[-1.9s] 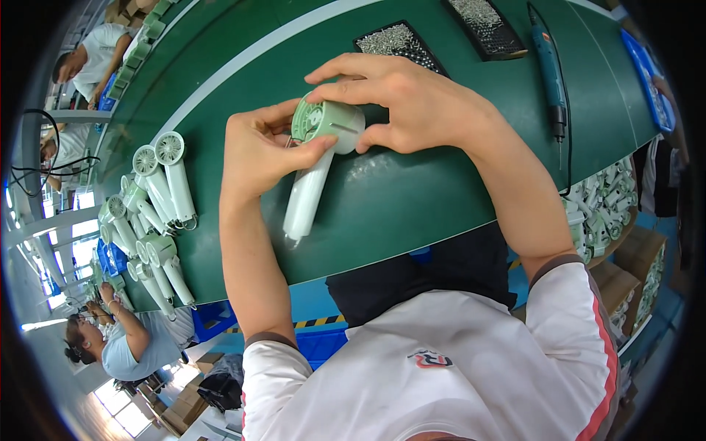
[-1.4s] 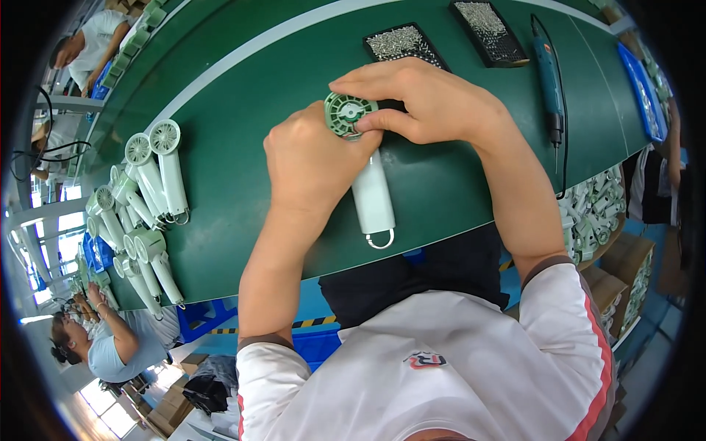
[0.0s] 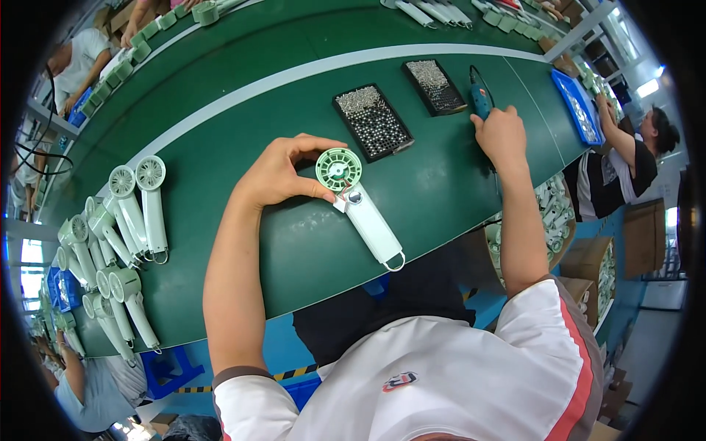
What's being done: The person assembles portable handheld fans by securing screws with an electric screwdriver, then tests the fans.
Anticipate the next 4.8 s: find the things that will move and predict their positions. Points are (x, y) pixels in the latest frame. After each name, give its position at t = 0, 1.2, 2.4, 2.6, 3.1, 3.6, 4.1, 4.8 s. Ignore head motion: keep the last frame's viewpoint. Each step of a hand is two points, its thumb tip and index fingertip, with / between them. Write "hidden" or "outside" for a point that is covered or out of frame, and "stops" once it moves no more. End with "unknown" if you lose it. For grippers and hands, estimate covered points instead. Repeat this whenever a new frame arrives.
teal electric screwdriver: (482, 107) (452, 45) (420, 57) (421, 57) (465, 77) (437, 87) (394, 97) (472, 74)
left hand: (331, 203)/(344, 147) (339, 203)/(352, 153) (340, 201)/(353, 152) (340, 200)/(354, 152) (339, 200)/(354, 151) (339, 203)/(350, 154) (343, 193)/(347, 152) (343, 201)/(356, 154)
right hand: (477, 114)/(493, 116) (418, 16)/(404, 30) (388, 26)/(385, 40) (393, 27)/(389, 38) (450, 31)/(403, 37) (399, 95)/(348, 81) (328, 129)/(324, 123) (433, 62)/(398, 62)

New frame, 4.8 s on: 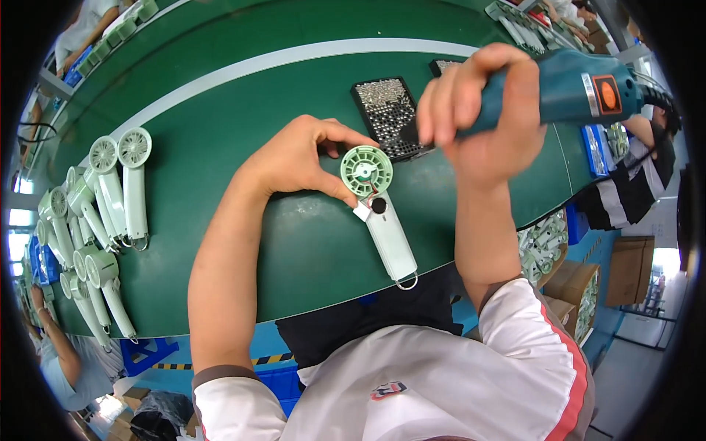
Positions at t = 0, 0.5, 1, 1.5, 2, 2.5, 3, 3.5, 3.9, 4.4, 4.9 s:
teal electric screwdriver: (529, 97) (488, 62) (484, 57) (486, 59) (518, 103) (507, 107) (491, 100) (363, 65) (374, 64) (495, 67) (479, 61)
left hand: (350, 203)/(372, 151) (349, 203)/(369, 152) (350, 203)/(370, 152) (349, 202)/(370, 151) (352, 203)/(374, 149) (353, 204)/(371, 147) (352, 202)/(369, 145) (344, 208)/(356, 117) (346, 205)/(357, 124) (349, 204)/(369, 152) (348, 204)/(368, 150)
right hand: (500, 76)/(458, 64) (453, 35)/(445, 43) (445, 35)/(435, 52) (447, 33)/(439, 42) (536, 77)/(481, 48) (505, 89)/(450, 59) (458, 83)/(424, 63) (311, 88)/(333, 68) (314, 93)/(330, 77) (465, 38)/(453, 42) (441, 37)/(433, 44)

